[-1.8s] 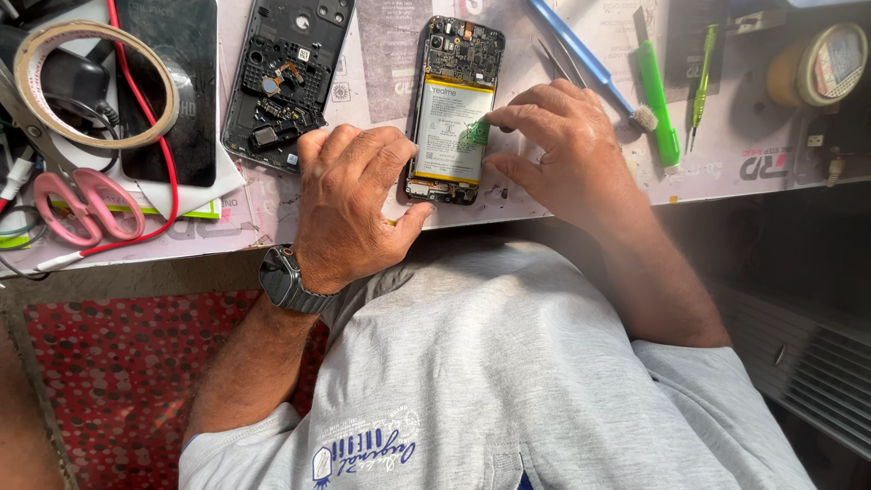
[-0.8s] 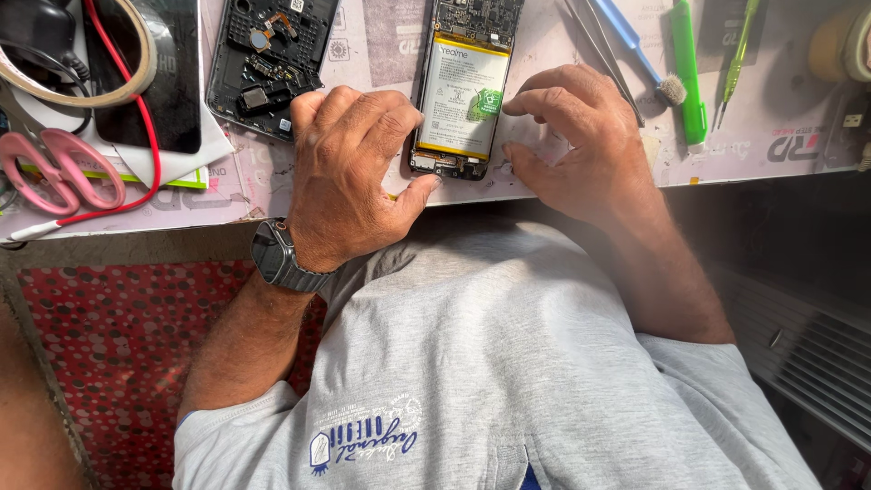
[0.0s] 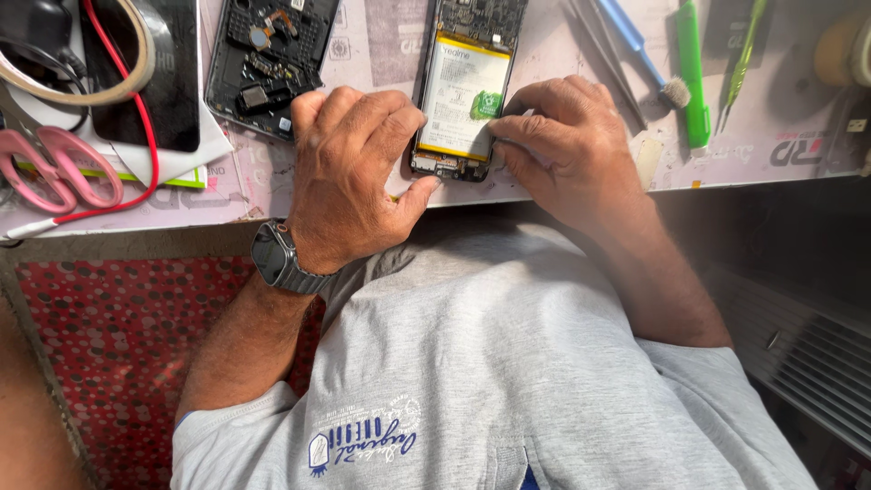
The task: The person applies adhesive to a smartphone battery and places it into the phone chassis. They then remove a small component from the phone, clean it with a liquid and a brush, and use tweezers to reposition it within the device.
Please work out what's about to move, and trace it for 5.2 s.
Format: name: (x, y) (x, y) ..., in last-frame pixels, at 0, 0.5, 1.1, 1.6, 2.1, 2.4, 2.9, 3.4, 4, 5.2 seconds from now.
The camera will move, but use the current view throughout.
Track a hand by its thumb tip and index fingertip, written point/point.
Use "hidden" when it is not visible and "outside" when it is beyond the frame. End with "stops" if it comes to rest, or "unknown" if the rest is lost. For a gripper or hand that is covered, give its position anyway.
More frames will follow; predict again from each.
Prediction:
open smartphone chassis with battery: (467, 82) (467, 82) (466, 72) (480, 65) (477, 72) (488, 57) (483, 55) (481, 58) (479, 60) (490, 56)
left hand: (435, 187)/(421, 119) (467, 213)/(442, 113) (446, 184)/(442, 115) (443, 182)/(447, 87) (461, 79)/outside (471, 80)/(472, 40) (481, 81)/(474, 20) (500, 57)/outside (497, 56)/outside (451, 66)/outside
right hand: (498, 155)/(496, 133) (486, 93)/(508, 32) (513, 9)/outside (520, 24)/outside (519, 21)/outside (535, 25)/outside (504, 77)/outside (508, 81)/(510, 2) (516, 67)/(508, 17) (537, 44)/outside

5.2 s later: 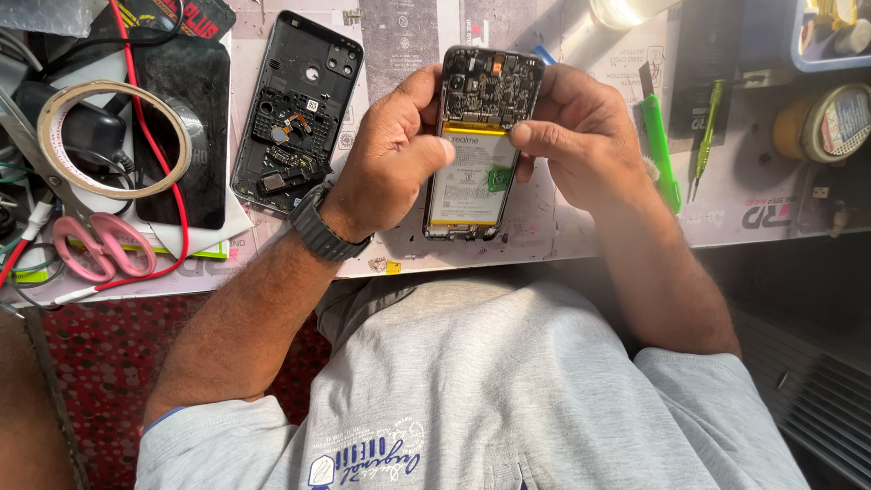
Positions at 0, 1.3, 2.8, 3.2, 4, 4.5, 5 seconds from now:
open smartphone chassis with battery: (478, 144) (475, 106) (480, 131) (481, 138) (467, 150) stops
left hand: (443, 152)/(480, 80) (447, 117)/(452, 79) (471, 139)/(462, 103) (473, 143)/(468, 108) (481, 125)/(446, 72) (481, 122)/(442, 69) (482, 132)/(447, 70)
right hand: (520, 130)/(509, 90) (501, 159)/(501, 72) (515, 140)/(500, 104) (520, 127)/(501, 101) (498, 141)/(485, 106) (498, 129)/(486, 98) (500, 130)/(489, 108)

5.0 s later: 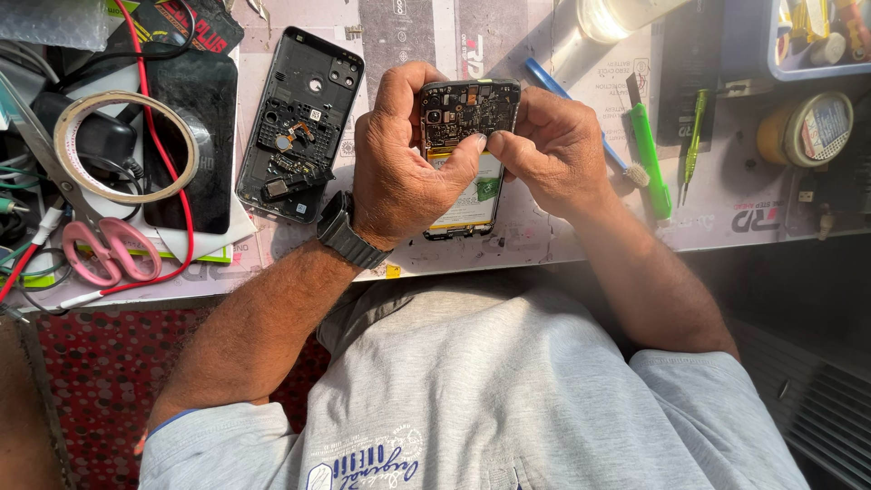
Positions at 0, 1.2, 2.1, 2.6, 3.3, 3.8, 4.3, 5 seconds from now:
open smartphone chassis with battery: (465, 161) (462, 164) (464, 178) (465, 177) (463, 177) (460, 178) stops
left hand: (477, 139)/(443, 81) (479, 142)/(441, 84) (481, 162)/(450, 88) (497, 178)/(452, 88) (476, 157)/(449, 83) stops
right hand: (494, 138)/(483, 117) (495, 162)/(486, 129) (514, 148)/(494, 136) (518, 143)/(496, 131) (499, 157)/(487, 130) (494, 160)/(486, 132) stops

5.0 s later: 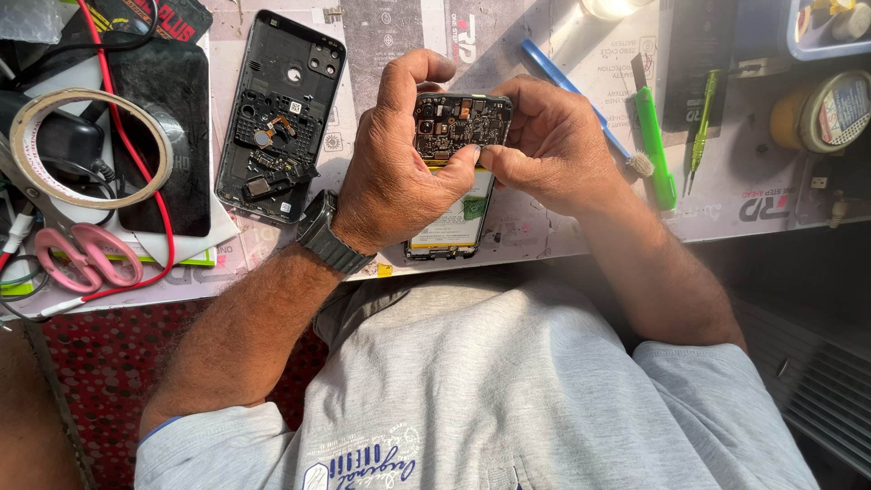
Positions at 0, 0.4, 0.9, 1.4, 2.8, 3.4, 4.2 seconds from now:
left hand: (471, 154)/(444, 64) (460, 144)/(440, 67) (457, 145)/(434, 56) (463, 135)/(436, 60) (439, 130)/(431, 55) (431, 131)/(432, 79) (448, 132)/(443, 110)
right hand: (487, 155)/(481, 116) (491, 152)/(480, 117) (487, 156)/(478, 109) (491, 155)/(476, 105) (489, 149)/(485, 94) (483, 135)/(485, 95) (458, 141)/(475, 106)

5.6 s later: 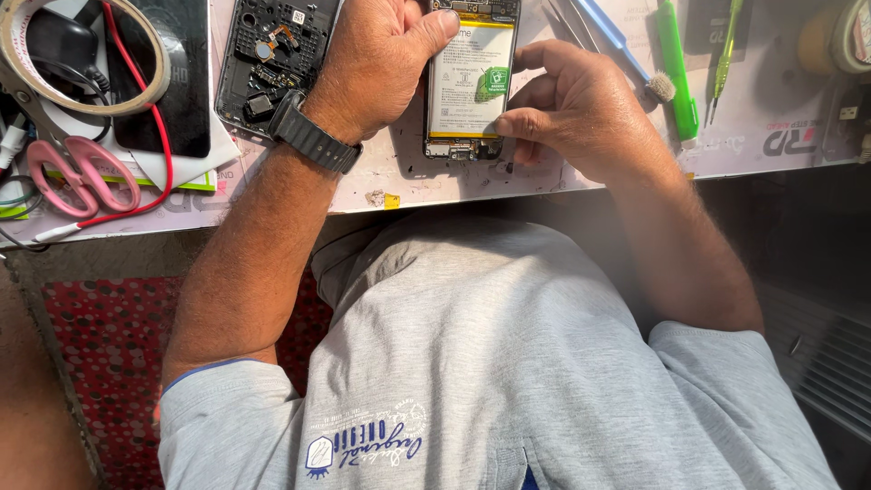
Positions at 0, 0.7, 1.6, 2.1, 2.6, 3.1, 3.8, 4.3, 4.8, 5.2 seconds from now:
small charging circuit board: (280, 86) (280, 86) (280, 86) (280, 86) (280, 86) (280, 86) (277, 89) (280, 82) (405, 50) (471, 36)
black plastic speaker module: (276, 107) (276, 107) (276, 107) (276, 107) (262, 82) (246, 53) (243, 43) (250, 44) (261, 82) (269, 109)
left hand: (452, 16)/(424, 53) (445, 18)/(423, 21) (230, 38)/(234, 39) (269, 77)/(250, 48) (288, 121)/(258, 92) (257, 84)/(218, 66) (251, 73)/(213, 66) (253, 79)/(219, 68) (345, 80)/(335, 46) (465, 60)/(467, 26)
right hand: (499, 115)/(500, 69) (522, 94)/(538, 69) (432, 101)/(433, 85) (408, 84)/(406, 66) (351, 78)/(354, 61) (317, 89)/(319, 76) (294, 107)/(313, 84) (314, 92)/(322, 92) (421, 53)/(426, 46) (484, 43)/(495, 24)

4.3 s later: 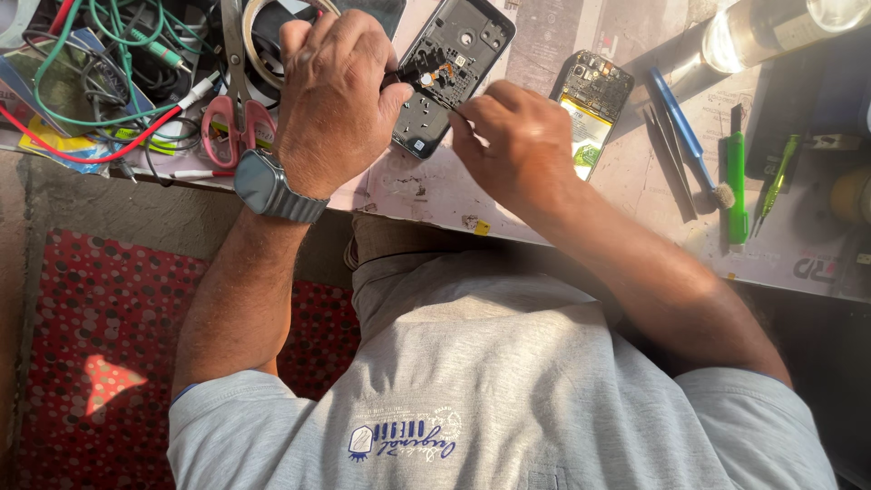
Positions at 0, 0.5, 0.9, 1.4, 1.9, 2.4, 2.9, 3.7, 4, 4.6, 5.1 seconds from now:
small charging circuit board: (442, 101) (559, 110) (620, 116) (634, 133) (622, 132) (621, 139) (622, 146) (607, 131) (612, 135) (623, 141) (646, 148)
black plastic speaker module: (421, 65) (417, 96) (415, 119) stops
left hand: (405, 92)/(388, 74) (497, 116)/(498, 89) (596, 132)/(604, 108) (614, 139)/(622, 124) (602, 138)/(615, 123) (600, 148)/(613, 137) (594, 151)/(610, 144) (584, 141)/(601, 106) (589, 145)/(606, 111) (608, 137)/(615, 116) (602, 158)/(611, 147)
right hand: (455, 117)/(462, 119) (562, 116)/(564, 113) (617, 125)/(637, 114) (639, 163)/(665, 161) (751, 184)/(764, 173) (739, 194)/(750, 188) (709, 207)/(717, 213) (701, 207)/(716, 198) (705, 199)/(730, 183) (608, 158)/(622, 144) (627, 152)/(664, 147)

